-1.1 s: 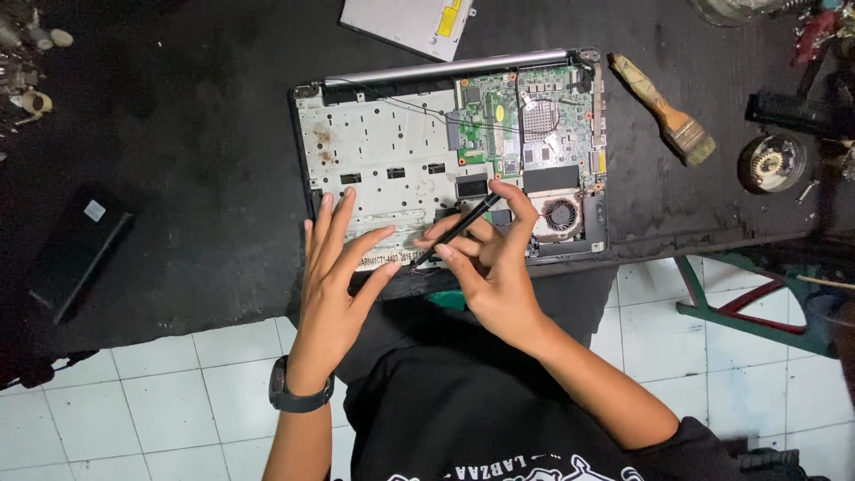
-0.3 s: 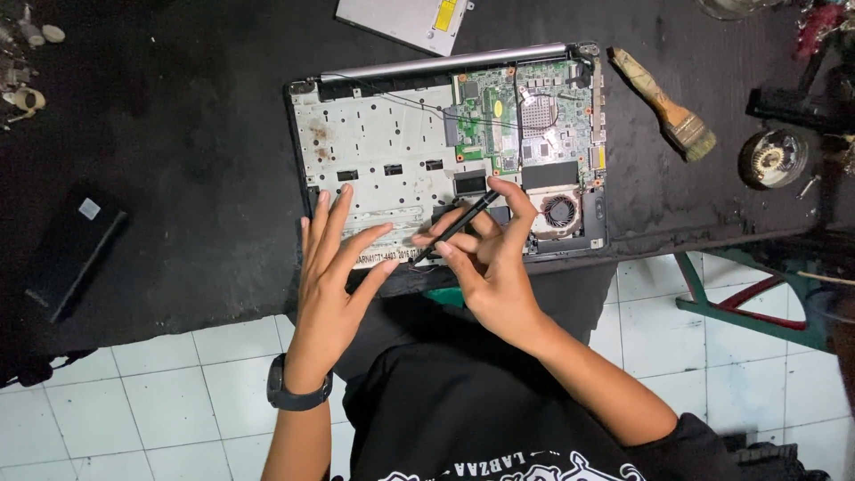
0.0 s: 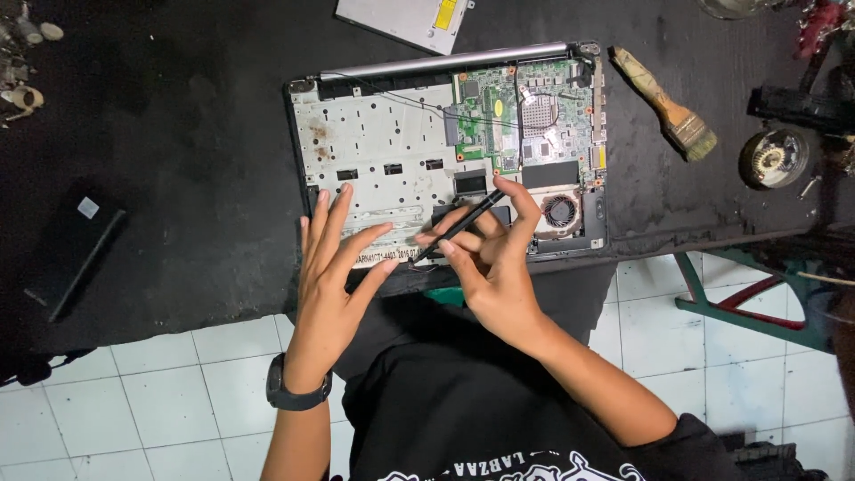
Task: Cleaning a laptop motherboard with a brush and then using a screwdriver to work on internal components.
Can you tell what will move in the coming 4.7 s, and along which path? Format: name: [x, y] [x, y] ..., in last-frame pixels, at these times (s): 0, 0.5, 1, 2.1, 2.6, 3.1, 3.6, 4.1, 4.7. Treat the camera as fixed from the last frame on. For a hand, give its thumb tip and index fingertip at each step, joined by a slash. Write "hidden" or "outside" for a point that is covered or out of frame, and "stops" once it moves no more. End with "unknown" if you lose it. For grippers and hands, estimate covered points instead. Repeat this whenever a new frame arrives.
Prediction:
black precision screwdriver: [460, 224] [432, 265] [400, 299] [409, 291] [484, 302] [586, 304] [575, 291] [569, 287] [569, 286]
left hand: [395, 261]/[393, 226] [394, 260]/[393, 225] [397, 266]/[391, 227] [395, 266]/[403, 228] [393, 269]/[388, 223] [588, 151]/[591, 131] [584, 96]/[578, 90] [674, 42]/[666, 47] [662, 108]/[695, 115]
right hand: [449, 244]/[496, 178] [426, 270]/[438, 242] [366, 330]/[366, 278] [402, 322]/[401, 282] [480, 315]/[555, 302] [575, 304]/[618, 278] [568, 289]/[607, 266] [560, 287]/[597, 263] [559, 287]/[596, 266]

